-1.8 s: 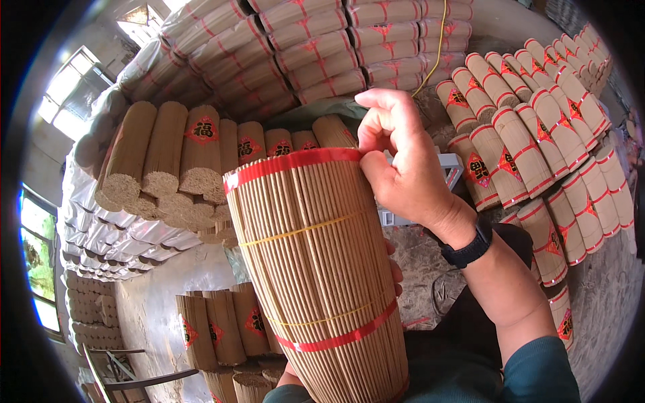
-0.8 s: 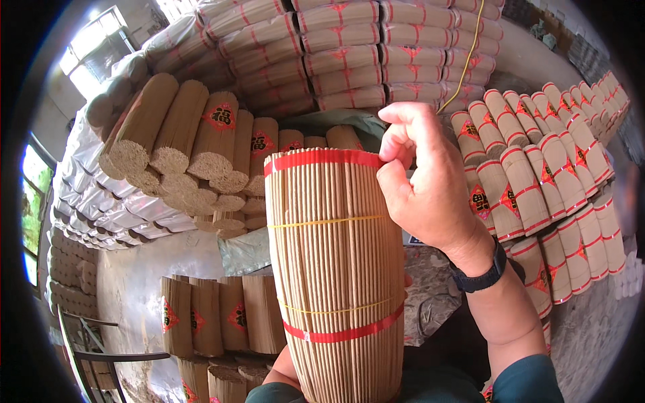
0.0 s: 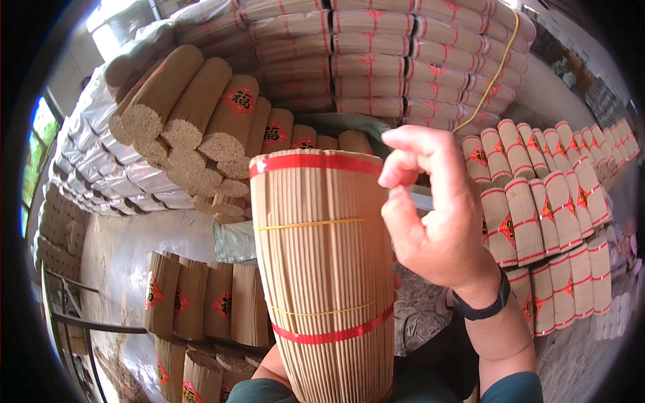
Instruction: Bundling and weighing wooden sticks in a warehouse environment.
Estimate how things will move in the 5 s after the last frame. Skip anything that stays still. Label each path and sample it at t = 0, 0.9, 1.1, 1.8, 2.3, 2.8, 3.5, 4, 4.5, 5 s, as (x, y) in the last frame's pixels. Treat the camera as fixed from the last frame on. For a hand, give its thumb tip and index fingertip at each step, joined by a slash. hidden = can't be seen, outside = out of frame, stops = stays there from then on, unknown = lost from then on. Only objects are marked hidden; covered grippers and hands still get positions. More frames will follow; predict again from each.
bundle of wooden sticks with red label: (324, 274) (355, 273) (351, 273) (327, 268) (451, 231) (516, 230) (534, 202) (534, 212) stops
left hand: (324, 244)/(362, 237) (267, 270)/(304, 253) (268, 266)/(305, 252) (350, 232)/(380, 242) (466, 182)/(479, 199) (534, 202)/(536, 212) (553, 188)/(549, 193) (529, 204)/(527, 213) (238, 203)/(254, 199) (196, 334)/(199, 336)
right hand: (401, 183)/(391, 136) (371, 158)/(348, 119) (415, 158)/(412, 128) (427, 199)/(436, 174) (530, 233)/(511, 213) (567, 222)/(547, 219) (581, 277)/(569, 275) (566, 304)/(551, 298) (557, 277)/(533, 259) (478, 221)/(411, 206)

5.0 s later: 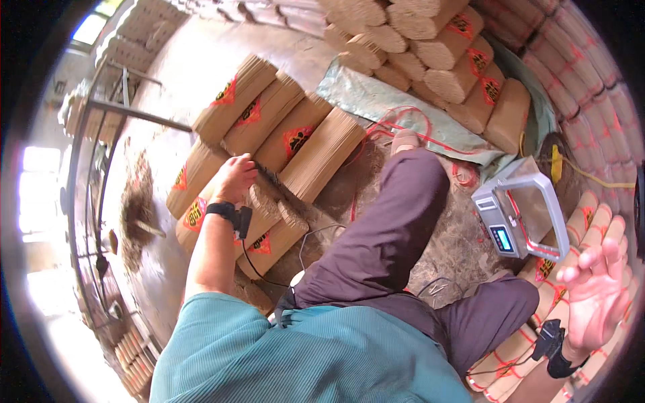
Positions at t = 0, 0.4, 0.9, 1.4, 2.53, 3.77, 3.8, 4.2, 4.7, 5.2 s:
bundle of wooden sticks with red label: (322, 156) (322, 156) (322, 148) (333, 157) (350, 169) (374, 68) (391, 67) (521, 206) (538, 251) (529, 253)
left hand: (247, 154)/(248, 157) (309, 157)/(299, 151) (324, 153)/(307, 146) (329, 166)/(318, 160) (340, 161)/(340, 169) (254, 48)/(290, 37) (264, 41)/(299, 33) (467, 122)/(503, 155) (494, 165)/(533, 194) (493, 167)/(531, 196)

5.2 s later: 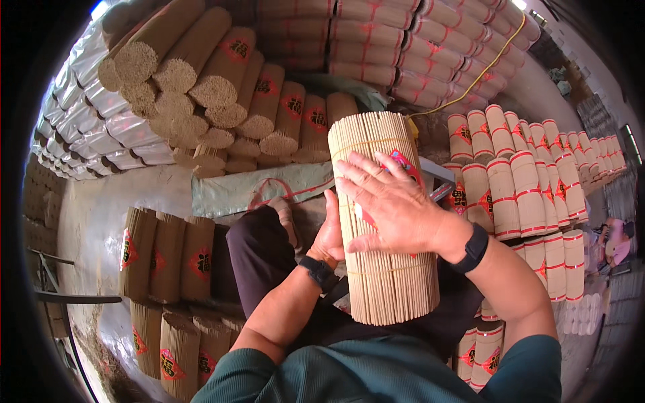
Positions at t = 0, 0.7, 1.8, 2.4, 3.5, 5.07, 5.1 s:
bundle of wooden sticks with red label: (383, 217) (391, 218) (387, 219) (383, 228) (391, 233) (395, 227) (394, 227)
left hand: (321, 186)/(372, 177) (331, 184)/(392, 185) (323, 188)/(380, 188) (345, 192)/(370, 204) (383, 212)/(383, 217) stops
right hand: (349, 253)/(344, 178) (399, 224)/(411, 142) (450, 183)/(445, 147) (424, 208)/(390, 210) (416, 222)/(396, 223) stops

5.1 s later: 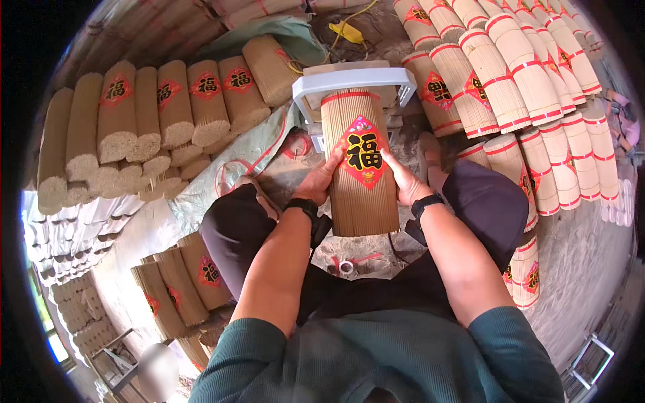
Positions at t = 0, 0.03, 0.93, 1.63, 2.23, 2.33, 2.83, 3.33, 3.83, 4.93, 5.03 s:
bundle of wooden sticks with red label: (361, 161) (360, 162) (358, 160) (356, 146) (351, 115) (352, 113) stops
left hand: (339, 151)/(348, 154) (340, 153)/(349, 156) (350, 175)/(346, 164) (346, 157)/(343, 152) (337, 120)/(340, 124) (337, 119)/(341, 123) (337, 113)/(342, 117) (340, 112)/(345, 113) (346, 146)/(346, 136) stops
right hand: (381, 150)/(362, 158) (382, 151)/(363, 158) (370, 169)/(367, 162) (368, 150)/(376, 147) (358, 117)/(374, 118) (358, 116)/(376, 118) (357, 113)/(370, 113) (362, 109)/(372, 113) (365, 130)/(385, 123) stops

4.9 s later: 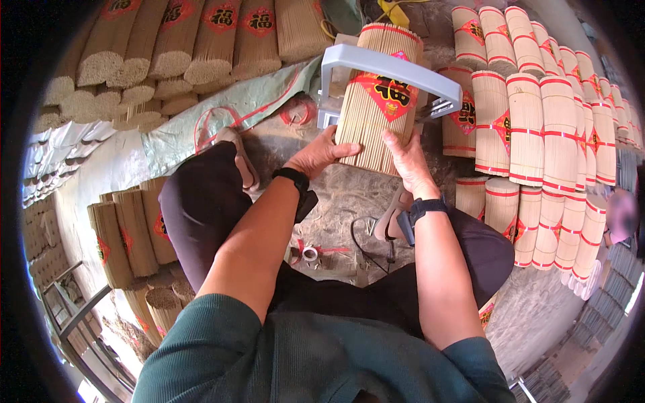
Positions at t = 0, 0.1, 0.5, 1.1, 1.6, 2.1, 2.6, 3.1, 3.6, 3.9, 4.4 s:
bundle of wooden sticks with red label: (379, 99) (380, 96) (381, 97) (356, 207) (234, 173) (386, 223) (629, 234) (472, 133) (308, 168) (329, 186) (334, 191)
left hand: (362, 148)/(358, 125) (362, 144)/(358, 123) (366, 115)/(364, 108) (323, 229)/(342, 220) (193, 277)/(233, 207) (189, 343)/(284, 216) outside/(427, 232) (90, 279)/(187, 98) (151, 142)/(257, 94) (226, 126)/(305, 116) (294, 152)/(323, 136)
right hand: (383, 133)/(403, 121) (388, 131)/(404, 121) (403, 110)/(402, 116) (372, 201)/(363, 200) (267, 262)/(317, 166) (494, 204)/(408, 139) (587, 322)/(627, 226) (371, 395)/(377, 243) (430, 234)/(414, 182) (443, 166)/(355, 145) (386, 199)/(363, 149)

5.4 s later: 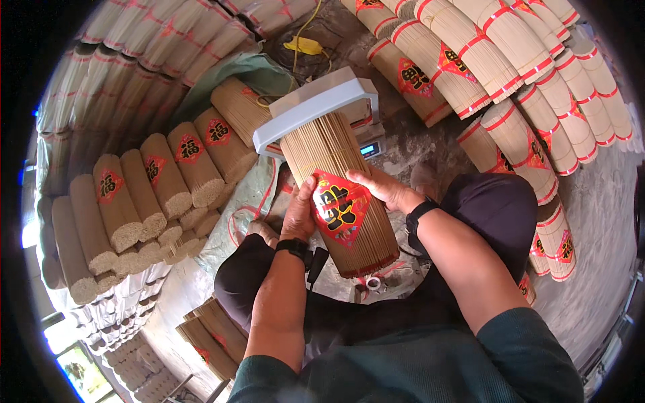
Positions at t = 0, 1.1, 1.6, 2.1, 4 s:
bundle of wooden sticks with red label: (340, 196) (344, 191) (342, 190) (347, 188) (329, 214)
left hand: (311, 178)/(320, 171) (319, 170)/(326, 166) (315, 173)/(323, 168) (329, 192)/(331, 182) (237, 291)/(257, 246)
right hand: (348, 173)/(340, 167) (354, 166)/(346, 170) (346, 179)/(346, 176) (347, 177)/(350, 171) (380, 186)/(329, 205)

